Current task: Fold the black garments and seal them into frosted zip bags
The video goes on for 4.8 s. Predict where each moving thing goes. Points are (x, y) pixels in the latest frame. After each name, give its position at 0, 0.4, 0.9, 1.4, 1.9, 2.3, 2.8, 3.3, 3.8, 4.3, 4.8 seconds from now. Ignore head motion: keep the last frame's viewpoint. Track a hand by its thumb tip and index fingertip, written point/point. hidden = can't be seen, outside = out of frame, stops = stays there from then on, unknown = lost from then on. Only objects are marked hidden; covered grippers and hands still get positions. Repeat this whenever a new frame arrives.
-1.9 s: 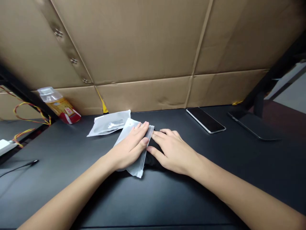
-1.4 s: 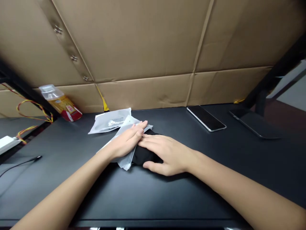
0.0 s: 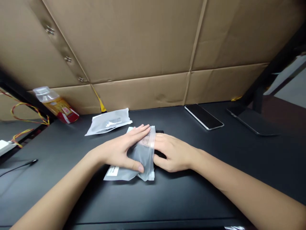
frosted zip bag: (134, 155) (127, 164) (125, 166) (145, 129) (145, 123) (149, 124) (152, 124) (153, 124) (151, 122) (151, 122) (154, 118)
black garment with white logos: (151, 157) (147, 166) (142, 176) (148, 146) (151, 135) (152, 136) (155, 133) (160, 132) hidden hidden hidden
left hand: (142, 173)/(150, 129) (142, 166)/(152, 131) (144, 161)/(152, 135) (150, 159)/(153, 128) (147, 141)/(152, 127) (144, 135)/(154, 126) (137, 133)/(148, 123) (144, 136)/(149, 135) (144, 136)/(152, 135) (133, 127)/(142, 128) (133, 121)/(135, 123)
right hand: (151, 157)/(141, 154) (142, 176)/(136, 163) (149, 189)/(131, 167) (154, 147)/(148, 141) (159, 134)/(158, 132) (163, 127)/(162, 131) (163, 133)/(161, 125) (161, 130)/(159, 124) (156, 133)/(155, 133) (166, 117)/(166, 121) (177, 109)/(175, 113)

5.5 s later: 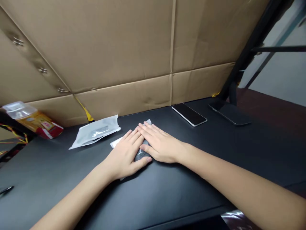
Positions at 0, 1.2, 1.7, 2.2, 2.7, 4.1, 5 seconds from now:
frosted zip bag: (136, 148) (96, 125) (96, 125) (96, 125) (100, 129) (148, 119) (159, 121)
black garment with white logos: hidden hidden hidden hidden hidden (146, 125) (155, 131)
left hand: (151, 158)/(151, 132) (145, 156)/(148, 135) (146, 156)/(148, 135) (116, 131)/(116, 126) (122, 131)/(126, 129) (120, 129)/(121, 129) (139, 140)/(144, 129)
right hand: (139, 146)/(137, 129) (150, 152)/(147, 132) unknown

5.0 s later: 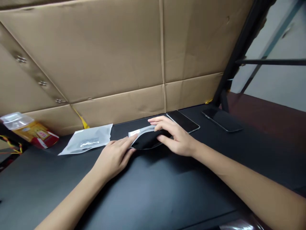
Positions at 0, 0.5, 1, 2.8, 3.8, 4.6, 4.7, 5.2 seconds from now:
frosted zip bag: (145, 133) (154, 134) (154, 134) (154, 134) (154, 134) (154, 134) (154, 134) (159, 125)
black garment with white logos: (147, 140) (149, 147) (150, 154) (148, 193) (156, 189) (146, 191) stops
left hand: (133, 149)/(138, 138) (130, 149)/(129, 128) (126, 157)/(135, 144) (109, 227)/(126, 199) (128, 192)/(133, 159) (116, 144)/(121, 136) (107, 146)/(109, 141) (104, 141)/(106, 141)

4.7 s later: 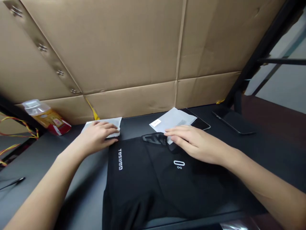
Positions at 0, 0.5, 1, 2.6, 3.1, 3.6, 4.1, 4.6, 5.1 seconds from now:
frosted zip bag: (99, 128) (100, 131) (118, 130) (127, 127) (135, 119) (137, 129) stops
black garment: hidden hidden hidden (146, 119) (152, 129) (159, 142) (149, 171) (145, 140) (154, 170)
left hand: (119, 137)/(120, 133) (116, 132)/(117, 133) (129, 135)/(131, 135) (121, 127)/(119, 134) (118, 124)/(117, 125) (157, 139)/(159, 112) (108, 149)/(141, 135) (118, 113)/(91, 62) (96, 183)/(113, 127)
right hand: (172, 139)/(164, 139) (175, 134)/(164, 131) (136, 133)/(139, 133) (157, 108)/(161, 107) unknown

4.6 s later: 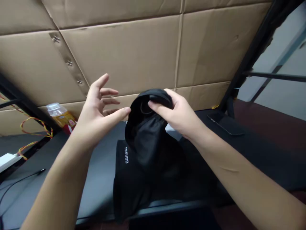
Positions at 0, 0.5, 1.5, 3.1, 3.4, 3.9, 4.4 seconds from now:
black garment: (151, 131) (157, 152) (157, 164) (159, 168) (170, 160) (168, 148) (176, 150)
left hand: (133, 113)/(116, 79) (119, 158)/(126, 123) (127, 149)/(129, 134) (139, 198)/(146, 177) (146, 152)/(151, 155) (140, 147)/(146, 126) (166, 175)/(154, 131)
right hand: (149, 101)/(150, 98) (201, 108)/(197, 113) (184, 142)/(180, 147) (193, 164)/(188, 157) (191, 153)/(204, 158) (162, 130)/(161, 132) (167, 121)/(163, 124)

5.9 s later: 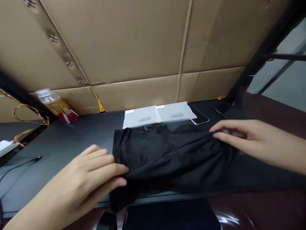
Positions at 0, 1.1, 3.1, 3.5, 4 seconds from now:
black garment: (170, 157) (166, 169) (168, 170) (166, 168) (164, 163)
left hand: (120, 175)/(129, 170) (116, 146)/(118, 148) (128, 173)/(134, 162) (133, 136)/(133, 134) (135, 130)/(139, 125)
right hand: (212, 133)/(209, 132) (209, 146)/(205, 137) (203, 150)/(201, 142) (172, 131)/(172, 127) (161, 126)/(159, 124)

